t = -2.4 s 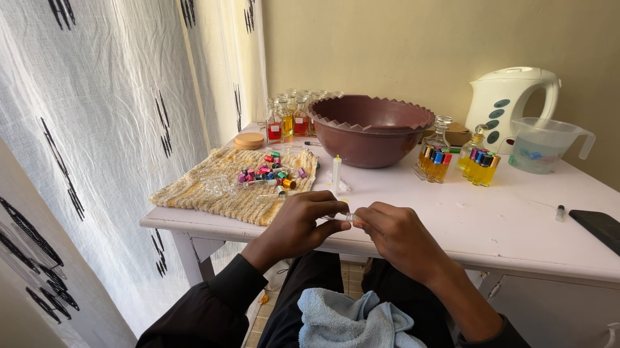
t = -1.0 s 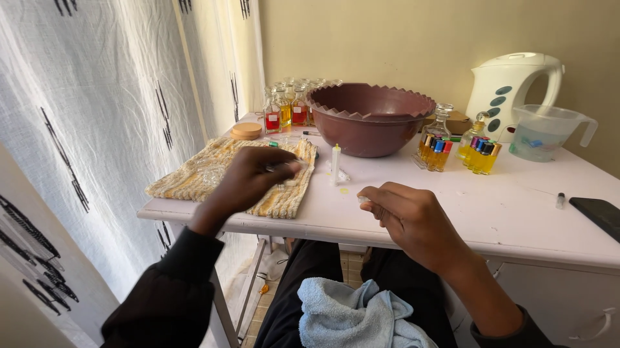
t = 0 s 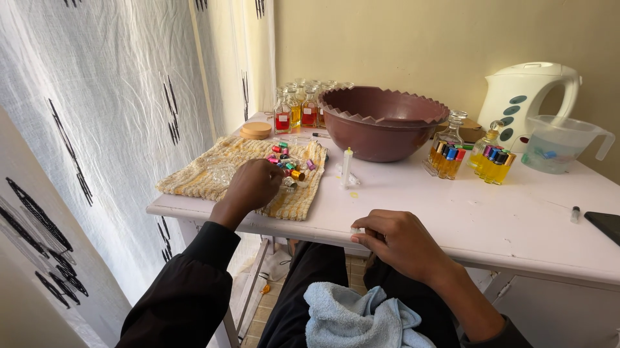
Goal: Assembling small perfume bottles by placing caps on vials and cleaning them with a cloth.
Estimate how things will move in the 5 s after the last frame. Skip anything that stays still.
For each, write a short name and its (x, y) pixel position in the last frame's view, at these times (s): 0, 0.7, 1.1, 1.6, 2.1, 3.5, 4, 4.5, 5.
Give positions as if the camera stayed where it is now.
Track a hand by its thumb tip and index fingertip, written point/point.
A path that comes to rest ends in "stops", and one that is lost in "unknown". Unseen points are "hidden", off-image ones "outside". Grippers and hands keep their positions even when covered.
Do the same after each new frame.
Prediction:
small clear glass vial: hidden (273, 174) (277, 186) stops
small clear glass vial: hidden hidden hidden (258, 173) (258, 165) (381, 207) (380, 212) (365, 204) (368, 200)
left hand: (283, 179)/(286, 176) (284, 181)/(282, 171) (265, 173)/(268, 168) (264, 178)/(270, 169) (261, 171)/(266, 163) (376, 214)/(387, 205) (374, 214)/(388, 204) (370, 208)/(383, 196) (366, 203)/(379, 193)
right hand: (358, 233)/(353, 226) (311, 190)/(305, 181) (305, 189)/(299, 181) (303, 191)/(300, 187) (300, 191)/(299, 188) (394, 189)/(395, 225) (394, 193)/(384, 226) (389, 193)/(376, 216) (380, 207)/(376, 193)

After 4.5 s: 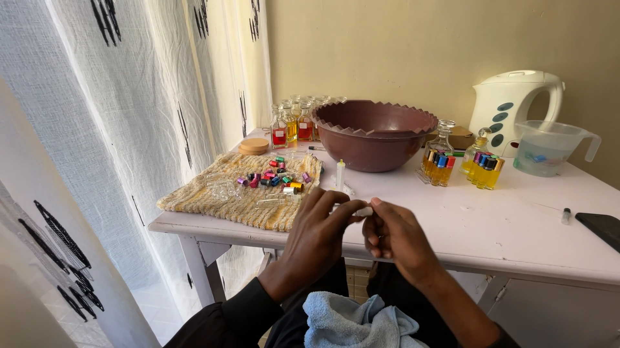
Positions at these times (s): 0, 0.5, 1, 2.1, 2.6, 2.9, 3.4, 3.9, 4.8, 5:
small translucent roller plug: (365, 212) (364, 206) (361, 206) (363, 215) (362, 215) (361, 214) (355, 210) (362, 217) (356, 221) (356, 222)
left hand: (355, 213)/(366, 202) (350, 209)/(361, 199) (353, 211)/(358, 198) (358, 219)/(356, 209) (357, 220)/(356, 211) (357, 218)/(356, 208) (346, 214)/(350, 205) (356, 227)/(352, 215) stops
right hand: (374, 199)/(364, 221) (365, 212)/(361, 200) (366, 210)/(358, 207) (364, 215)/(360, 206) (363, 216)/(358, 209) (364, 214)/(357, 205) (363, 211)/(354, 204) (370, 216)/(357, 210) (361, 223)/(354, 217) (361, 225)/(355, 220)

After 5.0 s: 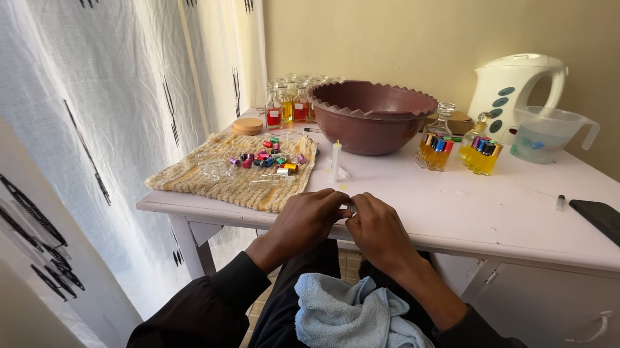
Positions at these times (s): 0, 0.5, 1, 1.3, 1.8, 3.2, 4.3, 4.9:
small clear glass vial: (346, 207) (343, 204) (346, 205) (340, 207) (335, 211) (268, 185) (264, 179) (269, 180)
left hand: (348, 210)/(346, 204) (347, 209)/(344, 203) (349, 206)/(346, 202) (344, 190)/(327, 211) (339, 182)/(322, 213) (268, 194)/(272, 184) (261, 174)/(251, 173) (265, 176)/(265, 173)
right hand: (356, 211)/(350, 206) (356, 206)/(348, 201) (355, 205)/(351, 198) (350, 207)/(340, 198) (342, 207)/(349, 225) (354, 208)/(348, 199) (296, 180)/(291, 174) (302, 185)/(293, 177)

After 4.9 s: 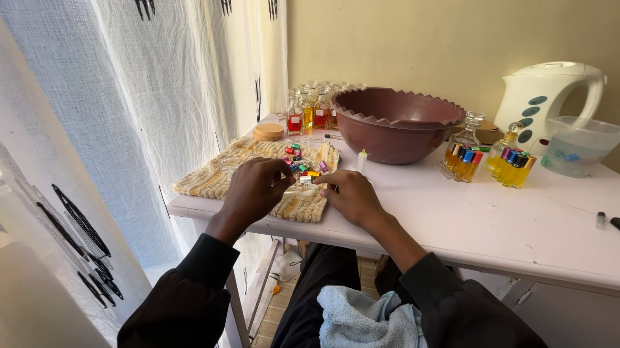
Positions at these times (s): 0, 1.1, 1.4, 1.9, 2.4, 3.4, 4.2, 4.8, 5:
light blue cloth: (368, 319) (368, 319) (368, 319) (343, 317) (401, 274) (412, 239) (411, 219) (452, 200) (465, 179)
small clear glass vial: (294, 186) (291, 196) (289, 188) (316, 179) (329, 200) hidden (352, 180) (417, 185) (435, 187)
left hand: (291, 181)/(290, 179) (286, 206)/(289, 197) (292, 200)/(291, 190) (316, 182)/(316, 192) (335, 192)/(348, 206) (389, 197)/(396, 208) (358, 170)/(363, 191) (437, 238)/(431, 240) (431, 172)/(437, 174)
right hand: (325, 191)/(316, 183) (302, 201)/(305, 196) (306, 187)/(309, 180) (352, 340)/(337, 306) (412, 207)/(402, 192) (411, 232)/(405, 166) (479, 169)/(467, 154) (563, 149)/(541, 126) (579, 135)/(579, 104)

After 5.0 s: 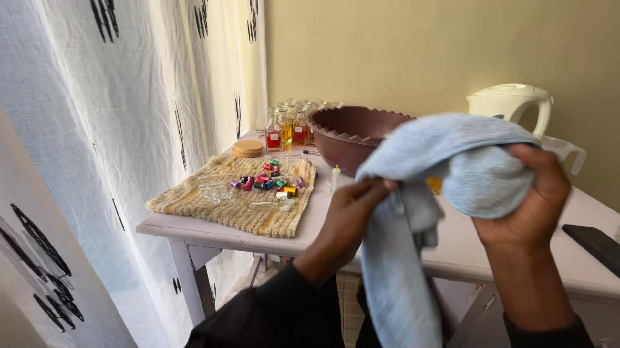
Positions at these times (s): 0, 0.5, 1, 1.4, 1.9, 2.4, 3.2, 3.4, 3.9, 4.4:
light blue cloth: (417, 193) (394, 264) (393, 276) (393, 276) (393, 276) (395, 273) (398, 277) (395, 279) (396, 272) (394, 264)
small clear glass vial: (397, 201) (378, 180) (401, 209) (397, 213) (412, 209) (407, 199) (399, 185) (406, 177) (424, 157) (398, 189)
left hand: (393, 187)/(399, 189) (384, 171)/(389, 181) (411, 209)/(405, 220) (393, 204)/(397, 223) (400, 212)/(404, 200) (406, 236)/(393, 201) (401, 236)/(373, 178) (402, 235)/(373, 181) (404, 232)/(384, 196) (409, 232)/(383, 197)
right hand: (510, 153)/(510, 126) (409, 226)/(391, 216) (409, 230)/(420, 204) (389, 220)/(387, 196) (404, 216)/(414, 207) (406, 195)/(423, 200) (395, 165)/(398, 178) (401, 180)/(406, 193) (406, 159)/(404, 159) (399, 171)/(385, 166)

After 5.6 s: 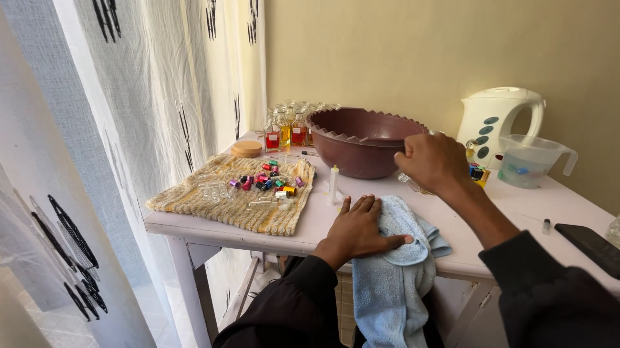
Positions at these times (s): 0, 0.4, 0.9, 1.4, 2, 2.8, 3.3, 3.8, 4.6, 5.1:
light blue cloth: (395, 271) (397, 274) (399, 280) (403, 277) (399, 279) (395, 267) (394, 274) (394, 265) (399, 251) (399, 247)
small clear glass vial: (404, 177) hidden hidden hidden hidden hidden hidden (400, 196) (401, 189) (390, 199)
right hand: (395, 159)/(412, 166) (384, 192)/(394, 195) (380, 194)/(392, 205) (391, 196)/(403, 212) (383, 193)/(395, 206) (385, 190)/(398, 204) (392, 188)/(405, 199) (395, 185)/(403, 197) (388, 169)/(410, 182) (387, 180)/(400, 187)

